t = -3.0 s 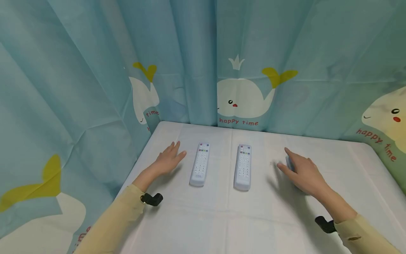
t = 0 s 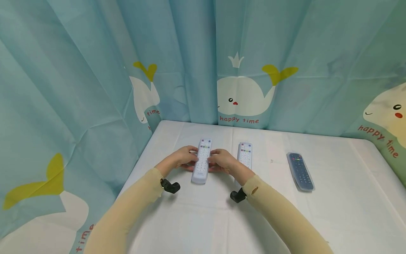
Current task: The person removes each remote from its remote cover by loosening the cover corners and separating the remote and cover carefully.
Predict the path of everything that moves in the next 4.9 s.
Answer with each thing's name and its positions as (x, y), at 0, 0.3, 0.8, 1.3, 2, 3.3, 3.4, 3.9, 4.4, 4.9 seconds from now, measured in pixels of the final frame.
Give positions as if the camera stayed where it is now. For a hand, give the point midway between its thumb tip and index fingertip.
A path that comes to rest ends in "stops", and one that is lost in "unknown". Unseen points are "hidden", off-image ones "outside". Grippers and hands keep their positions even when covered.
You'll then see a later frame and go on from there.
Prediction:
white remote control: (202, 161) (204, 158) (205, 155) (206, 150) (206, 146) (205, 142) (205, 142) (204, 143) (203, 146) (203, 151)
translucent silicone remote cover: (202, 162) (204, 159) (205, 155) (206, 151) (206, 146) (205, 143) (205, 143) (204, 143) (203, 146) (203, 151)
left hand: (198, 155) (199, 152) (200, 150) (201, 147) (200, 143) (200, 141) (200, 142) (199, 143) (198, 145) (196, 152)
right hand: (208, 156) (210, 152) (211, 150) (211, 146) (211, 143) (210, 141) (210, 141) (209, 142) (208, 146) (208, 151)

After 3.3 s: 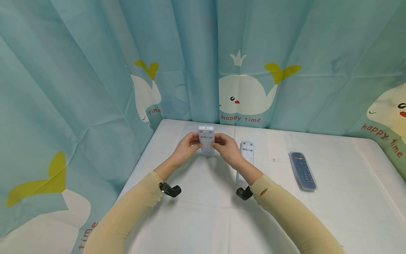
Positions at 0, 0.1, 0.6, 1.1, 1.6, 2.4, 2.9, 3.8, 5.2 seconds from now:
white remote control: (206, 141) (206, 141) (206, 142) (205, 145) (205, 150) (201, 167) (202, 170) (204, 165) (206, 147)
translucent silicone remote cover: (206, 142) (206, 142) (206, 142) (205, 145) (205, 150) (201, 167) (202, 170) (204, 166) (206, 147)
left hand: (201, 140) (201, 141) (201, 142) (200, 144) (198, 151) (197, 160) (200, 165) (201, 156) (202, 142)
right hand: (211, 140) (211, 140) (211, 141) (210, 145) (210, 150) (209, 163) (212, 163) (210, 159) (211, 143)

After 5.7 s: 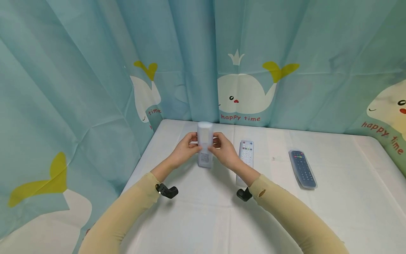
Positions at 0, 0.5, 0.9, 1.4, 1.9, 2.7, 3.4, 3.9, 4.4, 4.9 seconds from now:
left hand: (201, 141) (201, 140) (201, 136) (202, 136) (201, 137) (201, 138) (201, 139) (201, 138) (201, 136) (199, 128)
right hand: (209, 142) (209, 142) (211, 129) (210, 130) (212, 128) (209, 131) (208, 136) (210, 133) (205, 134) (205, 136)

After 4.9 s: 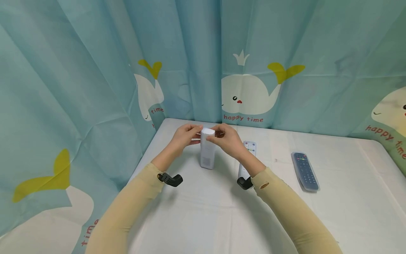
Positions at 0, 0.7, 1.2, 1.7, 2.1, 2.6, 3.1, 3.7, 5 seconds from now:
translucent silicone remote cover: (207, 152) (208, 152) (207, 153) (207, 154) (208, 155) (208, 155) (209, 157) (211, 160) (206, 157)
left hand: (202, 128) (201, 129) (200, 143) (200, 148) (198, 142) (206, 141) (217, 143) (217, 151) (200, 146)
right hand: (208, 136) (209, 136) (208, 136) (208, 133) (210, 130) (213, 128) (215, 129) (214, 128) (211, 132)

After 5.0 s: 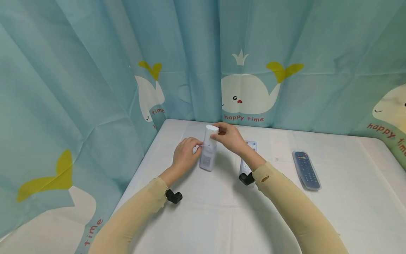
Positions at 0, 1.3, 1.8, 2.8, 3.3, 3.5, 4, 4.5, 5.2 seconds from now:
left hand: (201, 146) (202, 151) (212, 150) (216, 159) (199, 153) (199, 153) (199, 155) (199, 159) (202, 154)
right hand: (211, 132) (212, 130) (211, 130) (211, 129) (210, 130) (211, 130) (209, 131) (210, 130) (214, 123)

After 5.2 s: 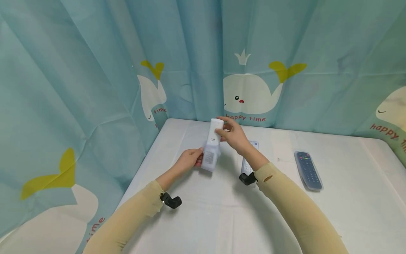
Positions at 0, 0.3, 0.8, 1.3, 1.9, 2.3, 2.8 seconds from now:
left hand: (204, 153) (205, 153) (212, 152) (214, 156) (213, 159) stops
right hand: (216, 123) (218, 124) (218, 126) (220, 129) (221, 128) (222, 127) (224, 125)

